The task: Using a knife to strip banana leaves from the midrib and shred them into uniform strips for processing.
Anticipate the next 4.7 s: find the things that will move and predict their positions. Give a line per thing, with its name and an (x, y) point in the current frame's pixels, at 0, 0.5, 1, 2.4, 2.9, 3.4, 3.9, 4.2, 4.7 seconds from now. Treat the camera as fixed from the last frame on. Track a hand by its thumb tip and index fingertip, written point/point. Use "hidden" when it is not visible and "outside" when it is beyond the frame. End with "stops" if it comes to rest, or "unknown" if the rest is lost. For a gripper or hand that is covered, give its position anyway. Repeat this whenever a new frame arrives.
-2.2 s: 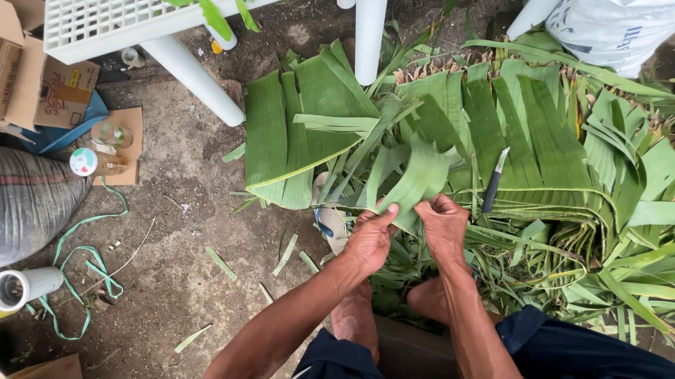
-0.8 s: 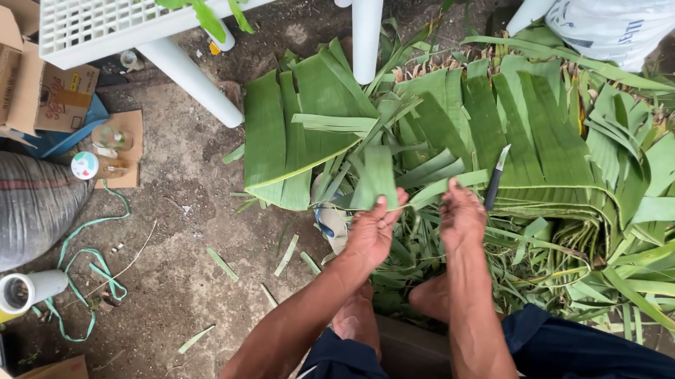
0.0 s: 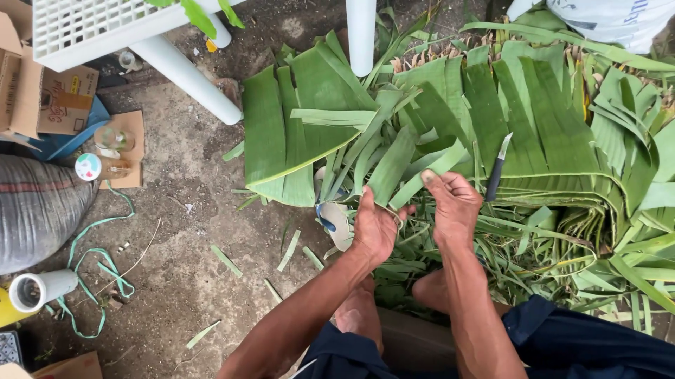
banana leaf section with thin rib: (388, 171) (395, 178) (400, 180) (406, 179) (416, 183) (393, 177) (407, 174) (395, 181) (404, 178)
bunch of banana leaf strips: (430, 174) (499, 183) (438, 171) (433, 177) (488, 161) (483, 184) (447, 177) (479, 179) (446, 166)
left hand: (366, 185)/(389, 183) (361, 193)/(378, 196) (379, 203)/(386, 197) (393, 200)/(391, 193) (392, 203)/(389, 195) (386, 187)/(386, 187) (398, 185)/(388, 206) (378, 197)/(368, 214) (396, 196)/(387, 215)
right hand: (427, 173)/(431, 174) (509, 170)/(504, 170) (400, 193)/(406, 195) (404, 200)/(407, 199) (468, 164)/(476, 158) (451, 173)/(436, 188) (431, 170)/(434, 181) (494, 161)/(491, 165) (439, 183)/(425, 188)

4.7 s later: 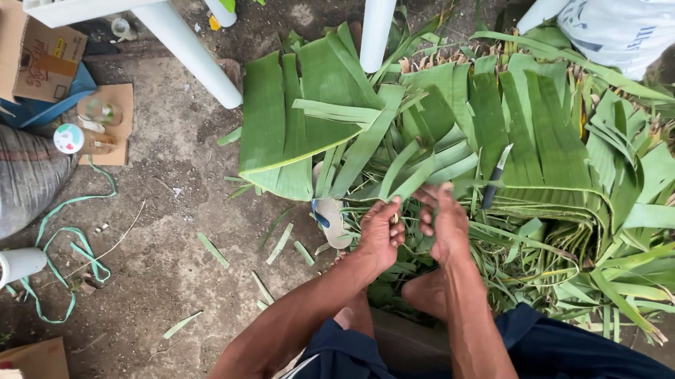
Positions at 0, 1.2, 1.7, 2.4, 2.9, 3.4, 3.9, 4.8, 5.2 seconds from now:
banana leaf section with thin rib: (409, 177) (395, 180) (398, 189) (421, 182) (421, 180) (421, 179) (419, 186) (399, 182) (410, 172)
bunch of banana leaf strips: (451, 168) (453, 187) (507, 181) (459, 193) (458, 190) (458, 191) (482, 178) (455, 176) (468, 178)
left hand: (400, 195)/(389, 213) (388, 209)/(382, 212) (370, 213)/(367, 222) (394, 200)/(395, 198) (397, 204)/(399, 201) (397, 201)/(400, 202) (395, 205)/(399, 204) (378, 199)/(381, 203) (401, 188)/(400, 201)
right hand: (444, 185)/(428, 189) (408, 189)/(410, 201) (486, 175)/(484, 180) (415, 203)/(423, 207) (413, 199)/(419, 206) (412, 202)/(415, 207) (450, 180)/(459, 187) (409, 190)/(405, 205) (430, 175)/(432, 183)

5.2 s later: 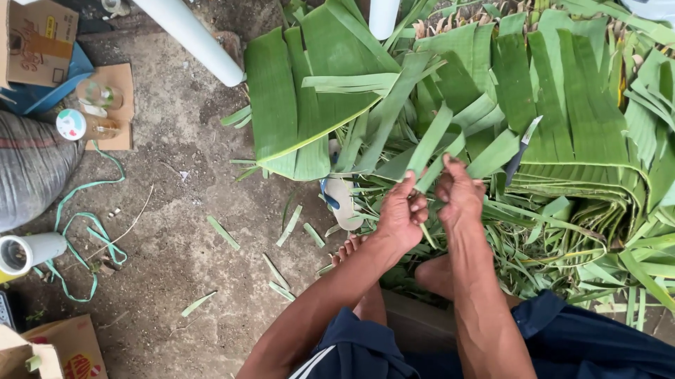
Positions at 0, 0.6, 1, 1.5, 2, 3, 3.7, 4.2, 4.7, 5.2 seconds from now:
banana leaf section with thin rib: (424, 153) (418, 162) (421, 168) (410, 149) (416, 135) (434, 141) (432, 142) (432, 143) (429, 140) (448, 152)
bunch of banana leaf strips: (487, 158) (486, 166) (471, 160) (544, 159) (463, 165) (487, 157) (485, 155) (484, 156) (479, 158) (617, 124)
left hand: (413, 170)/(413, 184) (399, 183)/(397, 200) (396, 184)/(398, 209) (396, 199)/(389, 203) (400, 169)/(401, 174) (415, 185)/(403, 181) (414, 188)/(407, 180) (413, 189)/(405, 180) (416, 190)/(408, 181) (407, 185)/(388, 196)
right hand: (445, 155)/(447, 163) (460, 179)/(455, 178) (420, 177)/(429, 186) (520, 159)/(518, 153) (421, 185)/(425, 184) (443, 177)/(446, 184) (442, 178)/(446, 184) (440, 180)/(446, 187) (438, 181)/(441, 187) (589, 115)/(584, 110)

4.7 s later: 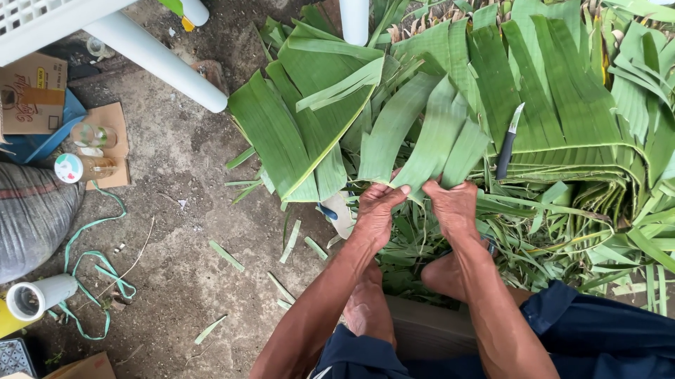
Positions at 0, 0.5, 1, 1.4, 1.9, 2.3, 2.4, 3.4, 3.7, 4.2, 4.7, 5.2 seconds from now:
banana leaf section with thin rib: (413, 142) (431, 152) (407, 153) (402, 154) (405, 157) (406, 157) (407, 159) (407, 159) (405, 160) (407, 160) (404, 152) (387, 160)
bunch of banana leaf strips: (464, 154) (596, 104) (479, 167) (480, 162) (481, 157) (454, 159) (452, 159) (450, 160) (448, 159) (449, 160) (609, 159) (460, 167)
left hand: (407, 192)/(399, 185) (396, 190)/(378, 203) (386, 182)/(385, 185) (392, 182)/(393, 189) (395, 187)/(391, 188) (401, 190)/(397, 188) (400, 190)/(398, 187) (399, 186)/(395, 182) (396, 182)/(391, 176) (399, 185)/(396, 183) (372, 176)/(376, 182) (370, 182)/(374, 186)
right hand: (427, 182)/(430, 188) (567, 98)/(561, 94) (426, 173)/(420, 190) (423, 169)/(430, 184) (449, 179)/(446, 174) (405, 180)/(410, 191) (407, 181)/(411, 189) (407, 186)/(412, 185) (402, 184)/(405, 183) (409, 186)/(412, 184) (648, 140)/(612, 136) (423, 159)/(415, 178)

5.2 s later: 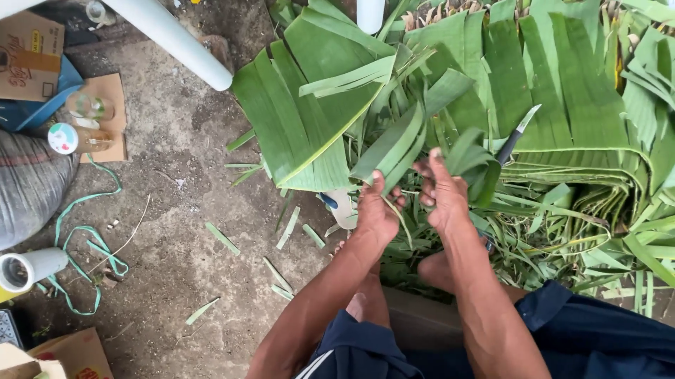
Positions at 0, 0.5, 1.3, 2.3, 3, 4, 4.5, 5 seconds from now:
banana leaf section with thin rib: (394, 149) (408, 152) (411, 156) (428, 140) (430, 135) (428, 154) (427, 160) (416, 153)
bunch of banana leaf strips: (469, 160) (508, 147) (466, 155) (453, 170) (481, 147) (469, 153) (483, 148) (641, 134)
left hand: (376, 171)/(379, 175) (401, 170)/(398, 188) (392, 176)/(393, 199) (400, 180)/(401, 192) (385, 175)/(385, 173) (404, 195)/(394, 187) (401, 196)/(395, 187) (395, 183)/(379, 194)
right hand: (433, 150)/(423, 169) (474, 142)/(471, 147) (417, 163)/(420, 175) (412, 199)/(416, 198) (437, 176)/(434, 187) (422, 190)/(427, 189) (435, 173)/(442, 179) (598, 112)/(570, 122)

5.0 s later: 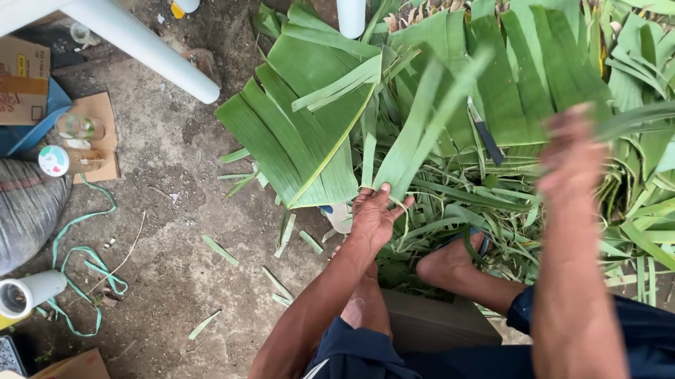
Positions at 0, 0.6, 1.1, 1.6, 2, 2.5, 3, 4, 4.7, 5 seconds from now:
banana leaf section with thin rib: (406, 153) (409, 157) (427, 151) (420, 148) (431, 150) (427, 154) (422, 164) (418, 161) (403, 174) (402, 172)
bunch of banana leaf strips: (628, 121) (474, 151) (535, 142) (477, 150) (472, 144) (466, 146) (479, 141) (496, 145) (470, 156) (543, 139)
left hand: (387, 185)/(371, 197) (398, 191)/(397, 197) (406, 186)/(406, 203) (402, 189)/(400, 201) (399, 184)/(397, 194) (409, 183)/(403, 188) (410, 187)/(402, 196) (411, 174)/(404, 193) (411, 182)/(401, 204) (394, 187)/(395, 186)
right hand: (583, 101)/(557, 112) (414, 179)/(422, 196) (497, 137)/(495, 149) (431, 182)/(427, 183) (418, 177)/(426, 183) (416, 183)/(422, 184) (430, 166)/(433, 171) (456, 153)/(455, 164) (420, 168)/(422, 183) (517, 137)/(517, 137)

